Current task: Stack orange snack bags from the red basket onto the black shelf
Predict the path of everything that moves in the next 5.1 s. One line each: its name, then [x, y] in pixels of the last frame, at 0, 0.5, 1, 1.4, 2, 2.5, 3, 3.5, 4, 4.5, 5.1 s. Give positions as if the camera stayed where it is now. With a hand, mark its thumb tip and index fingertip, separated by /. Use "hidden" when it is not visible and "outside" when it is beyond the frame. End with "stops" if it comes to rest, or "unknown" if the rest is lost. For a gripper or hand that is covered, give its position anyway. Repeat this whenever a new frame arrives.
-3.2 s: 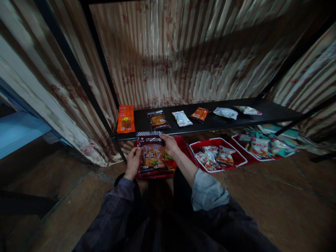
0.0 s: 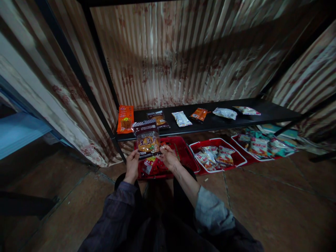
brown snack bag with checkered edge: [147, 139] [150, 137] [150, 132] [142, 137] [151, 152] [152, 151] [144, 144] [143, 142] [142, 140] [143, 140] [144, 136]
left hand: [140, 151]/[139, 150] [140, 149]/[140, 146] [148, 144]/[143, 136] [139, 143]/[139, 139] [145, 152]/[148, 151] [143, 151]/[145, 149] [134, 145]/[139, 145] [135, 143]/[139, 144] [144, 153]/[140, 142] [147, 154]/[142, 142] [150, 155]/[143, 140]
right hand: [159, 148]/[164, 150] [161, 146]/[162, 144] [160, 144]/[161, 139] [149, 163]/[144, 153] [159, 134]/[160, 135] [159, 132]/[163, 133] [157, 147]/[157, 147] [157, 152]/[159, 149] [156, 149]/[157, 147] [154, 148]/[150, 139] [143, 152]/[146, 139]

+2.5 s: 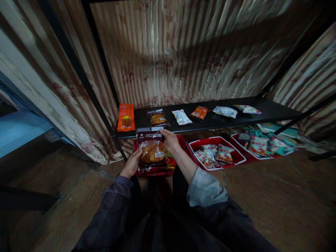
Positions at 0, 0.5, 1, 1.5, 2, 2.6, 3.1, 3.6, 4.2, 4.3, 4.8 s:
brown snack bag with checkered edge: [152, 148] [144, 141] [143, 140] [142, 138] [143, 137] [144, 134] [154, 138] [148, 151] [148, 153] [148, 153] [150, 146]
left hand: [143, 148]/[145, 146] [134, 143]/[139, 142] [135, 141]/[139, 141] [144, 150]/[140, 139] [147, 151]/[142, 140] [150, 152]/[143, 137] [146, 146]/[144, 140] [137, 136]/[137, 138] [137, 138]/[137, 139] [137, 137]/[137, 139] [139, 145]/[141, 146]
right hand: [159, 130]/[163, 131] [157, 145]/[157, 144] [157, 149]/[158, 146] [156, 146]/[157, 144] [154, 145]/[150, 137] [143, 149]/[146, 137] [158, 141]/[154, 141] [157, 149]/[152, 151] [159, 137]/[158, 139] [158, 135]/[158, 137] [161, 130]/[160, 132]

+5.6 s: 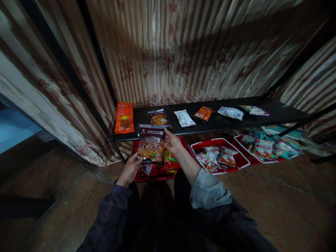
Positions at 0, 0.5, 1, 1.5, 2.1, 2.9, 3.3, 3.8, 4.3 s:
brown snack bag with checkered edge: [152, 145] [146, 138] [143, 127] [146, 128] [151, 135] [153, 140] [148, 141] [148, 136] [150, 139]
left hand: [144, 157]/[144, 152] [141, 150]/[141, 147] [140, 138]/[140, 136] [142, 137]/[142, 135] [144, 141]/[145, 140] [148, 146]/[148, 143] [145, 143]/[144, 141] [145, 138]/[145, 136] [148, 143]/[149, 140]
right hand: [163, 129]/[163, 131] [162, 125]/[159, 128] [153, 135]/[152, 132] [153, 138]/[154, 133] [158, 145]/[159, 140] [159, 152]/[160, 146] [162, 142]/[161, 140] [154, 135]/[153, 132] [154, 138]/[153, 135]

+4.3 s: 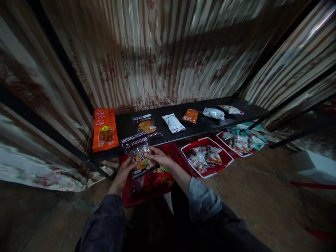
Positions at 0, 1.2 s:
brown snack bag with checkered edge: [139, 155] [152, 147]
left hand: [137, 162]/[138, 156] [145, 153]/[142, 143]
right hand: [144, 155]/[142, 150] [157, 147]/[156, 143]

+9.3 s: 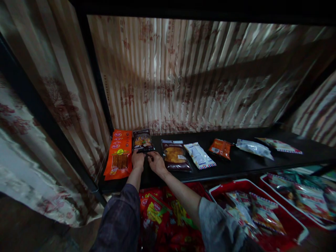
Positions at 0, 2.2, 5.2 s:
red and yellow snack bag: [155, 216] [153, 207] [162, 211]
left hand: [143, 154]/[142, 148] [154, 224]/[154, 225] unknown
right hand: [150, 158]/[148, 154] [161, 238]/[157, 237] [167, 229]/[164, 215]

